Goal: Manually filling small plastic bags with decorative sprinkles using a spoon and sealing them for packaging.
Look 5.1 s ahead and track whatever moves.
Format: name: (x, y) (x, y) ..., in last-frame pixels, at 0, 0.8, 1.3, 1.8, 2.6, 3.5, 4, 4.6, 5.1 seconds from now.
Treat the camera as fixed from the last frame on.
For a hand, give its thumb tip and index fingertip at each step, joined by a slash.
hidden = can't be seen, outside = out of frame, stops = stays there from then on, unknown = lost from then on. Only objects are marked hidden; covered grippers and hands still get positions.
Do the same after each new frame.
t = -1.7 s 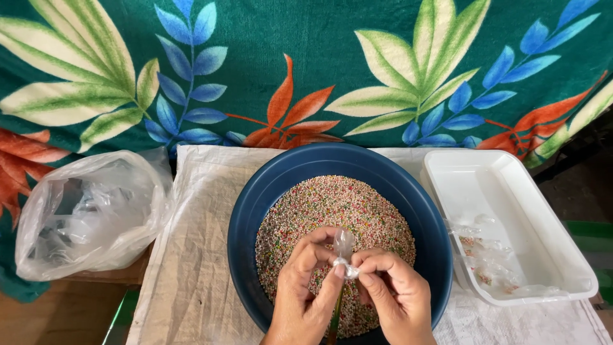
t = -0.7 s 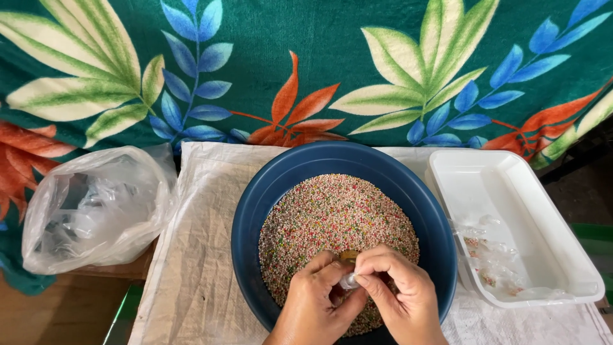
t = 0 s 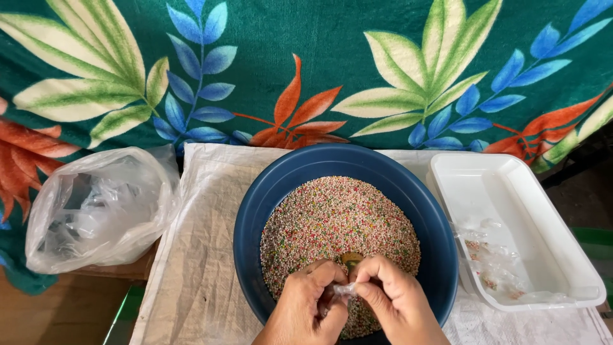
gold spoon: (351, 260) (351, 260) (351, 260) (351, 260) (347, 279) (350, 277) (351, 275) (350, 275) (351, 281)
small clear plastic bag: (342, 291) (350, 304) (372, 292) (470, 245) hidden hidden hidden hidden hidden
large translucent bag of empty sleeves: (102, 211) (102, 211) (102, 211) (102, 211) (104, 211) (107, 210) (108, 216) (103, 217) (111, 222)
left hand: (339, 300)/(339, 298) (357, 305)/(361, 294) (367, 304)/(371, 286) (103, 190)/(108, 181) (94, 196)/(96, 184) (92, 181)/(97, 166) (98, 211)/(114, 204) (80, 205)/(88, 204) (133, 162)/(109, 142)
right hand: (357, 283)/(361, 288) (363, 305)/(365, 309) (389, 291)/(390, 295) (456, 244)/(454, 232) (336, 324)/(313, 321) (341, 321)/(321, 319) (341, 321)/(323, 318) (336, 321)/(320, 318) (342, 305)/(330, 297)

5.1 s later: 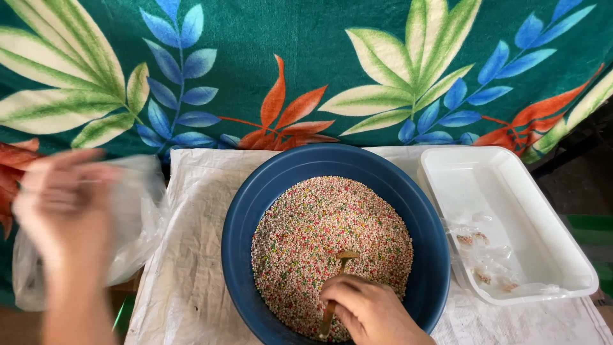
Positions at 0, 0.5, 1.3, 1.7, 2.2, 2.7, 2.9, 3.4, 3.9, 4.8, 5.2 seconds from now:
gold spoon: (336, 286) (387, 280) (407, 255) (411, 259) (377, 264) (381, 258) (374, 276) (423, 234) (418, 229) (382, 267) (440, 207)
small clear plastic bag: (101, 182) (340, 271) (362, 279) (347, 244) (290, 280) (298, 275) (307, 270) (313, 269) (312, 270) (315, 255) (312, 261)
left hand: (116, 171)/(90, 152) (329, 258)/(363, 245) (350, 310)/(348, 312) (289, 243)/(289, 242) (296, 231)/(287, 237) (321, 249)/(322, 247) (326, 256)/(314, 255) (328, 264)/(324, 257) (330, 264)/(325, 254) (327, 256)/(319, 237) (327, 256)/(319, 230)
right hand: (335, 306)/(322, 299) (359, 277)/(348, 263) (395, 249)/(387, 255) (388, 259)/(387, 254) (372, 284)/(354, 261) (398, 245)/(387, 234) (388, 257)/(379, 246) (470, 218)/(467, 207) (473, 215)/(464, 208) (409, 244)/(403, 244) (501, 194)/(500, 185)

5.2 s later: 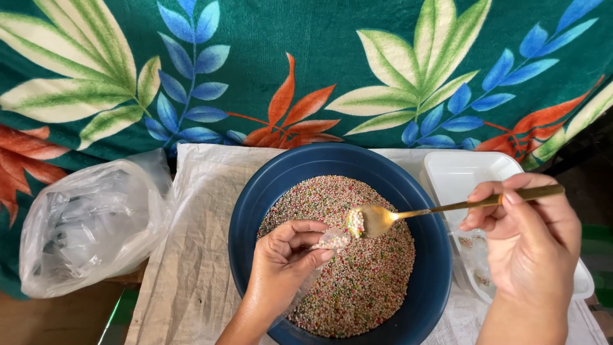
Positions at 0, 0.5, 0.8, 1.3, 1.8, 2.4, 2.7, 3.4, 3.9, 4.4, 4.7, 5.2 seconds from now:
gold spoon: (450, 207) (378, 243) (349, 286) (336, 305) stops
small clear plastic bag: (318, 259) (311, 263) (333, 261) (360, 224) (354, 230) (380, 237) (408, 237) (386, 229) (384, 274) (377, 200) (432, 272) (358, 288)
left hand: (333, 254)/(326, 228) (327, 247)/(313, 206) (359, 216)/(344, 171) (367, 230)/(358, 189) (359, 256)/(355, 225) (374, 239)/(374, 263) (367, 261)/(357, 290) (342, 277)/(359, 263) (335, 299)/(321, 329) (336, 254)/(332, 285) (373, 292)/(360, 316) (351, 249)/(350, 251)
right hand: (507, 198)/(506, 189) (419, 302)/(393, 291) (349, 332)/(329, 313) (380, 226)/(374, 220) (373, 211)/(370, 217) (409, 194)/(407, 200) (492, 176)/(487, 174) (342, 276)/(322, 275) (455, 224)/(454, 249) (422, 272)/(418, 287) (390, 260)/(381, 285) (379, 299)/(370, 319)

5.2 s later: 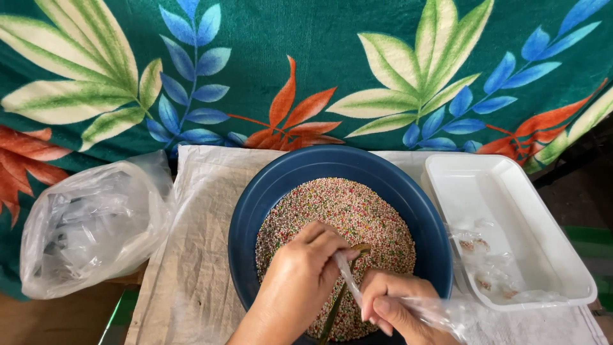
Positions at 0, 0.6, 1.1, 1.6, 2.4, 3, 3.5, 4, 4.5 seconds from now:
small clear plastic bag: (356, 289) (360, 292) (361, 256) (354, 236) (335, 239) (339, 268) (343, 271) (350, 269) (344, 268)
left hand: (350, 250)/(348, 252) (375, 306)/(366, 280) (356, 268)/(357, 263) (350, 253)/(345, 259) (349, 263)/(345, 256) (341, 262)/(332, 276) (355, 284)/(336, 277) (357, 276)/(338, 272) (346, 274)/(334, 257)
right hand: (377, 300)/(368, 321) (380, 273)/(375, 299) (347, 295)/(350, 277) (348, 275)/(346, 275) (358, 258)/(355, 255) (349, 271)/(352, 275) (355, 263)/(358, 262) (368, 258)/(369, 262) (353, 267)/(354, 273)

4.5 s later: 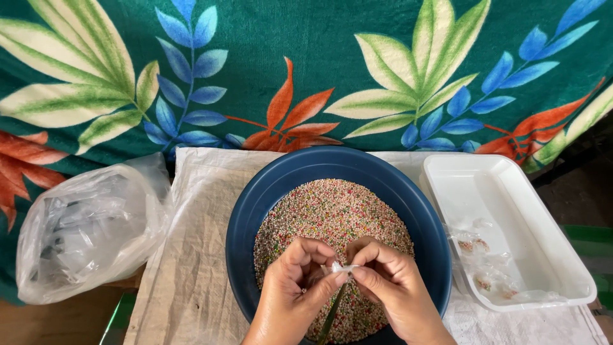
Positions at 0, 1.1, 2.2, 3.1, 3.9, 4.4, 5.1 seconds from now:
gold spoon: (336, 302) (336, 302) (336, 302) (336, 302) (336, 302) (346, 274) (348, 276)
small clear plastic bag: (343, 269) (343, 276) (333, 281) (376, 276) hidden hidden hidden
left hand: (345, 276)/(332, 258) (343, 279)/(331, 281) (314, 264)/(319, 285) (353, 283)/(353, 274) (96, 245)/(97, 250) (96, 246)/(98, 251) (57, 172)/(43, 170)
right hand: (352, 268)/(353, 274) (354, 267)/(356, 272) (357, 290)/(357, 294) (401, 283)/(401, 280) (340, 303)/(335, 291) (335, 328)/(322, 311) (338, 314)/(334, 314)

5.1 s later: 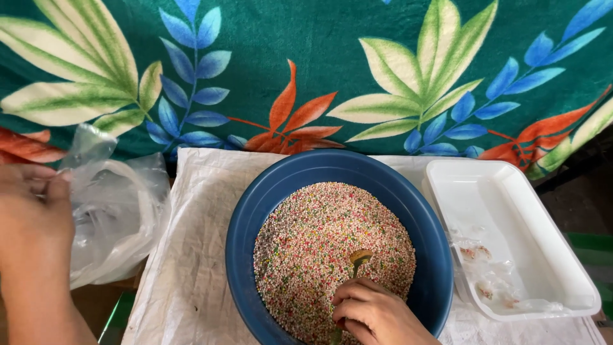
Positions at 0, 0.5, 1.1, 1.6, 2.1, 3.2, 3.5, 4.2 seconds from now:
gold spoon: (351, 286) (375, 285) (414, 268) (376, 279) (408, 234) (433, 225) (423, 235) (399, 267)
small clear plastic bag: (84, 158) (299, 219) (342, 243) (312, 251) (304, 273) (308, 273) stops
left hand: (61, 175)/(48, 174) (277, 239)/(279, 238) (284, 242)/(283, 241) (299, 241)/(310, 240) (306, 254)/(300, 275) (320, 261)/(308, 254) (324, 261)/(308, 254) (325, 261)/(324, 237)
right hand: (339, 321)/(336, 321) (360, 288)/(356, 281) (400, 257)/(396, 263) (374, 277)/(367, 260) (441, 230)/(422, 227) (496, 221)/(485, 212) (488, 225)/(473, 219) (432, 256)/(417, 253)

